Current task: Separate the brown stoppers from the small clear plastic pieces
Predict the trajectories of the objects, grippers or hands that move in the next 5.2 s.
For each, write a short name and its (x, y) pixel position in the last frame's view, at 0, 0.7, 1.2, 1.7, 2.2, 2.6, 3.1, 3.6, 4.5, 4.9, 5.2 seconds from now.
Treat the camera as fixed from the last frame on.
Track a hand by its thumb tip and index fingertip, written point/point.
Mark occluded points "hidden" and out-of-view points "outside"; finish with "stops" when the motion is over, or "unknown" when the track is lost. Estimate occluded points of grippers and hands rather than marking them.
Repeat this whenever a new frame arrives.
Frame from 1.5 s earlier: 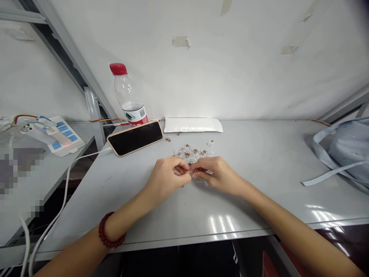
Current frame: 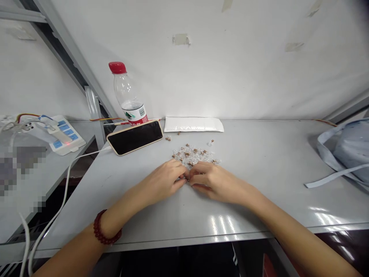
small clear plastic piece: hidden hidden hidden hidden hidden hidden hidden hidden (201, 165) (216, 172) (217, 167)
left hand: (184, 179)/(186, 182) (174, 181)/(180, 178) (178, 181)/(184, 180) (180, 176)/(176, 182) (173, 179)/(178, 181) (177, 176)/(178, 179) (187, 175)/(189, 175) (187, 174)/(189, 175) (186, 168)/(185, 176) (171, 176)/(173, 179) (171, 166)/(175, 168)
right hand: (195, 185)/(190, 189) (199, 174)/(195, 179) (202, 178)/(198, 178) (200, 175)/(196, 176) (211, 170)/(206, 170) (210, 170)/(206, 172) (208, 171)/(204, 172) (200, 171)/(195, 174) (205, 171)/(199, 167) (219, 176)/(217, 175) (221, 173)/(218, 173)

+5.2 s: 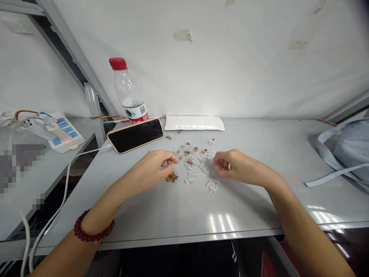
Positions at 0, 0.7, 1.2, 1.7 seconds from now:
small clear plastic piece: (217, 165) (194, 172) (207, 162) (211, 166)
left hand: (171, 164)/(176, 167) (192, 173)/(182, 186) (173, 168)/(174, 172) (169, 176)/(175, 177)
right hand: (221, 172)/(218, 171) (195, 177)/(199, 177) (208, 162)/(213, 168) (214, 166)/(217, 174)

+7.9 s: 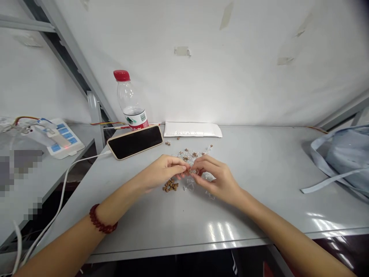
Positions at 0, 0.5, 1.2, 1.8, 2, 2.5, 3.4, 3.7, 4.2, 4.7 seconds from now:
small clear plastic piece: (190, 170) (190, 176) (203, 166) hidden hidden hidden hidden hidden hidden hidden
small brown stopper: hidden hidden (188, 170) (187, 170) (187, 171) (185, 172) (176, 182) (166, 178) hidden hidden
left hand: (189, 168)/(193, 172) (186, 177)/(187, 179) (174, 168)/(177, 174) (181, 169)/(184, 174) (184, 175)/(186, 176) (183, 174)/(182, 177) (177, 182)/(175, 188) (165, 180)/(162, 184) (170, 175)/(167, 179) (173, 172)/(170, 179)
right hand: (196, 175)/(190, 174) (193, 178)/(190, 177) (205, 169)/(203, 167) (194, 172)/(187, 171) (193, 172)/(189, 173) (194, 171)/(189, 172) (189, 181)/(181, 182) (203, 163)/(199, 162) (198, 164)/(193, 166) (191, 168)/(184, 168)

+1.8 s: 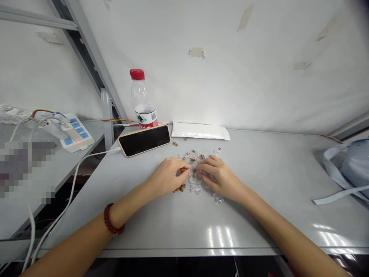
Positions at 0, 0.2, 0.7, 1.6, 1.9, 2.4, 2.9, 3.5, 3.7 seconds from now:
small brown stopper: (194, 171) (194, 172) (193, 173) (184, 183) (173, 178) hidden hidden hidden hidden
left hand: (188, 170)/(190, 175) (191, 176)/(192, 177) (191, 175)/(189, 178) (185, 182)/(182, 189) (172, 179)/(169, 184) (177, 175)/(174, 179) (180, 172)/(177, 179) (184, 171)/(174, 178) (174, 174)/(167, 178)
right hand: (201, 174)/(194, 172) (200, 173)/(196, 174) (202, 173)/(197, 174) (197, 182)/(190, 183) (211, 166)/(207, 164) (205, 166)/(200, 167) (198, 169)/(190, 169) (196, 171)/(187, 171) (201, 165)/(194, 166)

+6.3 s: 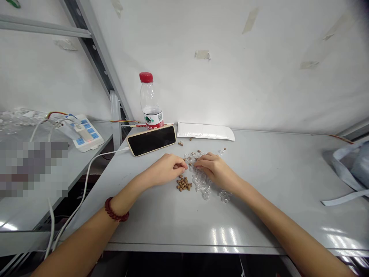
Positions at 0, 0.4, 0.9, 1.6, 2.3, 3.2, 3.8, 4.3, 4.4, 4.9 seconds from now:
small brown stopper: (192, 164) (193, 164) (197, 162) (184, 174) stops
small brown stopper: hidden hidden hidden hidden hidden (194, 166) (183, 171) hidden hidden hidden
small brown stopper: hidden hidden hidden hidden hidden hidden hidden hidden (190, 155) (199, 163)
left hand: (184, 170)/(187, 173) (191, 169)/(190, 172) (197, 163)/(198, 172) (185, 162)/(186, 163) (184, 161)/(187, 154) (197, 168)/(195, 165) (188, 164)/(187, 164) (189, 159)/(193, 156) (190, 157)/(194, 153) (202, 164)/(198, 163)
right hand: (200, 165)/(193, 168) (198, 167)/(192, 166) (197, 167)/(195, 163) (202, 163)/(196, 162) (199, 174)/(194, 177) (199, 169)/(192, 168) (200, 166)/(197, 167) (201, 165)/(197, 165) (201, 165)/(195, 164) (198, 167)/(195, 168)

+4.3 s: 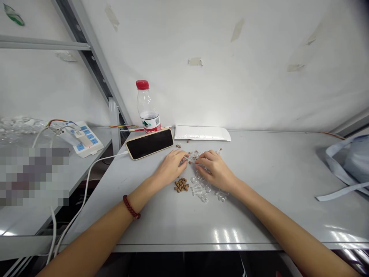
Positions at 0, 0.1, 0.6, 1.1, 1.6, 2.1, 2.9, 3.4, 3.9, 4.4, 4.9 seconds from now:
small brown stopper: hidden (188, 156) (195, 164) (182, 170) hidden hidden hidden hidden hidden hidden hidden
small brown stopper: hidden hidden hidden hidden hidden hidden hidden hidden (189, 158) (194, 161) (186, 170)
left hand: (186, 161)/(190, 158) (187, 159)/(192, 154) (198, 165)/(194, 164) (183, 164)/(185, 164) (185, 164)/(187, 166) (190, 159)/(192, 161) (184, 169)/(188, 174) (188, 163)/(195, 160) (187, 161)/(190, 158) (195, 162)/(194, 160) (186, 167)/(188, 173)
right hand: (198, 166)/(194, 166) (198, 166)/(193, 166) (194, 168)/(192, 169) (197, 168)/(193, 166) (199, 170)/(192, 170) (198, 165)/(191, 159) (199, 167)/(193, 167) (204, 162)/(194, 161) (199, 165)/(192, 160) (196, 166)/(190, 164) (203, 166)/(196, 164)

